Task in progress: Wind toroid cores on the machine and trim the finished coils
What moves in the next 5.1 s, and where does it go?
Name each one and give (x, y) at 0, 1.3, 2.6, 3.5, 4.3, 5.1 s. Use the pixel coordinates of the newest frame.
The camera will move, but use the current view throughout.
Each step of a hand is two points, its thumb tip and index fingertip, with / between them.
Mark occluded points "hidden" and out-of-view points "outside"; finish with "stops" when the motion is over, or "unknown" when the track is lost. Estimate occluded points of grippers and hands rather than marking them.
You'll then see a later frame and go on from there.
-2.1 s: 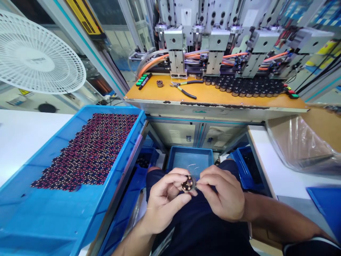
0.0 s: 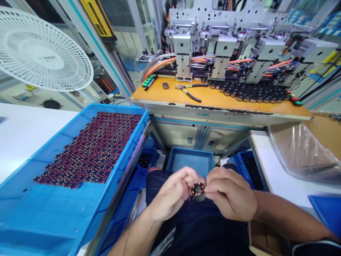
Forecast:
copper-wound ring coil: (198, 191) (203, 196) (194, 182) (204, 177) (200, 184) (193, 183)
left hand: (181, 189)/(195, 184) (195, 194)/(206, 194) (194, 191)/(190, 180) (189, 185)/(196, 181) (197, 193)/(196, 179) (193, 191)/(196, 178)
right hand: (210, 190)/(205, 194) (214, 191)/(210, 197) (195, 189)/(190, 187) (202, 183)/(205, 175) (205, 184)/(203, 183) (202, 188)/(199, 192)

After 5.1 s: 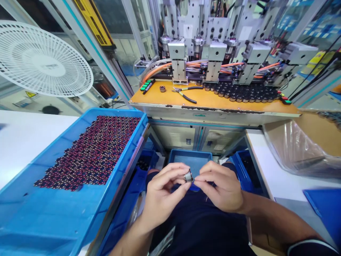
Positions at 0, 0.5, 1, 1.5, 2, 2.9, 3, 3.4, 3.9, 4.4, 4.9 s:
copper-wound ring coil: (188, 176) (183, 176) (180, 176) (164, 174) (156, 174) (166, 170) (165, 171) (165, 170) (167, 171) (168, 173) (168, 176)
green and black cutting pliers: (185, 93) (185, 93) (185, 93) (181, 90) (194, 103) (190, 190) (189, 189) (189, 189) (196, 186) (196, 189) (192, 190)
left hand: (189, 185)/(191, 172) (183, 182)/(187, 175) (179, 186)/(184, 182) (164, 182)/(166, 178) (157, 180)/(156, 175) (165, 178)/(166, 172) (165, 178)/(165, 172) (165, 178)/(166, 172) (167, 179)/(164, 176) (168, 183)/(152, 172) (168, 185)/(154, 172)
right hand: (196, 181)/(194, 184) (217, 160)/(216, 164) (190, 177)/(196, 186) (180, 96)/(183, 88) (200, 114)/(196, 104) (200, 219)/(179, 185) (199, 217)/(178, 183) (199, 216)/(177, 190) (203, 212)/(186, 180) (207, 214)/(189, 181) (205, 216)/(185, 183)

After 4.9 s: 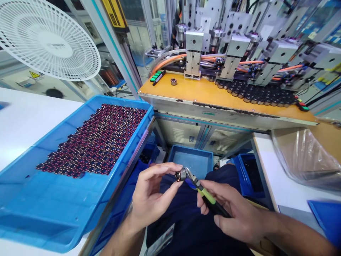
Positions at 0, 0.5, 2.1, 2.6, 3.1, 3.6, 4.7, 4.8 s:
copper-wound ring coil: (181, 175) (182, 174) (157, 169) (41, 197) (78, 178) hidden hidden hidden
copper-wound ring coil: (174, 82) (174, 82) (174, 82) (174, 82) (174, 82) (174, 82) (178, 111) (177, 120)
green and black cutting pliers: (205, 193) (206, 192) (204, 88) (202, 86) (201, 85) (197, 86) (201, 86) (200, 82)
left hand: (178, 184)/(168, 170) (178, 184)/(169, 168) (152, 171)/(154, 157) (50, 197)/(53, 186) (85, 177)/(82, 174) (79, 176)/(78, 169) (183, 108)/(173, 96) (182, 125)/(171, 110)
right hand: (215, 221)/(199, 184) (212, 220)/(196, 183) (205, 101)/(205, 86) unknown

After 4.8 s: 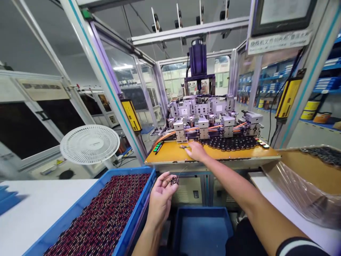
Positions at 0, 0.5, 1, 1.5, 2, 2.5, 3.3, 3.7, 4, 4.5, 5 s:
copper-wound ring coil: (174, 181) (179, 217) (188, 218) (187, 223) (194, 231) (198, 236) (200, 243) (203, 250) (204, 252) (204, 251) (201, 247)
left hand: (176, 185)/(168, 175) (180, 224)/(167, 209) (188, 226)/(177, 205) (189, 227)/(176, 205) (193, 235)/(191, 218) (203, 243)/(199, 219) (204, 250)/(200, 230) outside/(204, 232) outside/(205, 237) outside/(206, 236) (204, 252)/(201, 233)
right hand: (184, 148)/(185, 144) (200, 228)/(194, 232) (199, 229)/(201, 219) (198, 219)/(204, 227) (203, 219)/(207, 230) (201, 224)/(207, 233) (203, 235)/(211, 238) (202, 235)/(200, 228) (195, 239)/(200, 240) (193, 229)/(200, 234) (204, 231)/(206, 237)

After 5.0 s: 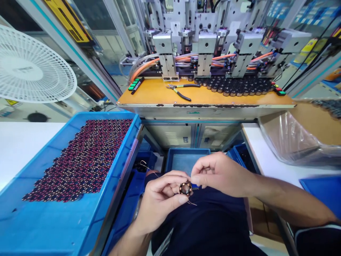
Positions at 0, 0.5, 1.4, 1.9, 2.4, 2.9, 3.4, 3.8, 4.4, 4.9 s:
copper-wound ring coil: (185, 189) (183, 191) (174, 195) (177, 197) (180, 190) (182, 185) (179, 187) (184, 194) (182, 184) (184, 194)
left hand: (189, 198)/(188, 182) (185, 203)/(184, 183) (177, 214)/(180, 188) (174, 212)/(185, 191) (185, 205)/(182, 180) (183, 194)/(183, 181) (180, 216)/(175, 204) (172, 190)/(192, 191) (180, 213)/(174, 191) (174, 208)/(189, 195)
right hand: (191, 181)/(193, 185) (190, 186)/(191, 193) (193, 191)/(191, 188) (187, 202)/(186, 198) (189, 189)/(188, 191) (191, 187)/(190, 191) (191, 183)/(190, 187) (193, 200)/(190, 200) (195, 181)/(193, 185) (188, 194)/(200, 202)

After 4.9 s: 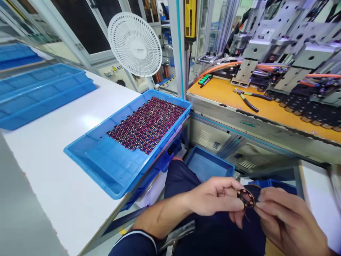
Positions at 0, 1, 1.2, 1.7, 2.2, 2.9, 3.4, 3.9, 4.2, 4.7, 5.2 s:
copper-wound ring coil: (246, 198) (243, 191) (244, 186) (249, 210) (251, 211) (248, 188) (247, 184) (245, 181) (252, 180) (253, 182) (252, 185)
left hand: (242, 205)/(246, 202) (243, 204)/(240, 188) (243, 222)/(234, 189) (241, 184)/(250, 214) (238, 189)/(236, 217) (253, 216)/(235, 191) (247, 196)/(246, 183) (244, 192)/(241, 181) (239, 174)/(245, 171) (248, 192)/(253, 175) (244, 192)/(256, 181)
right hand: (256, 202)/(258, 215) (264, 200)/(258, 199) (266, 194)/(259, 195) (280, 222)/(266, 222) (289, 231)/(272, 229) (273, 196)/(265, 199) (264, 186)/(263, 193) (258, 192)/(240, 186) (258, 191)/(248, 186) (256, 189)/(257, 183) (263, 192)/(263, 194)

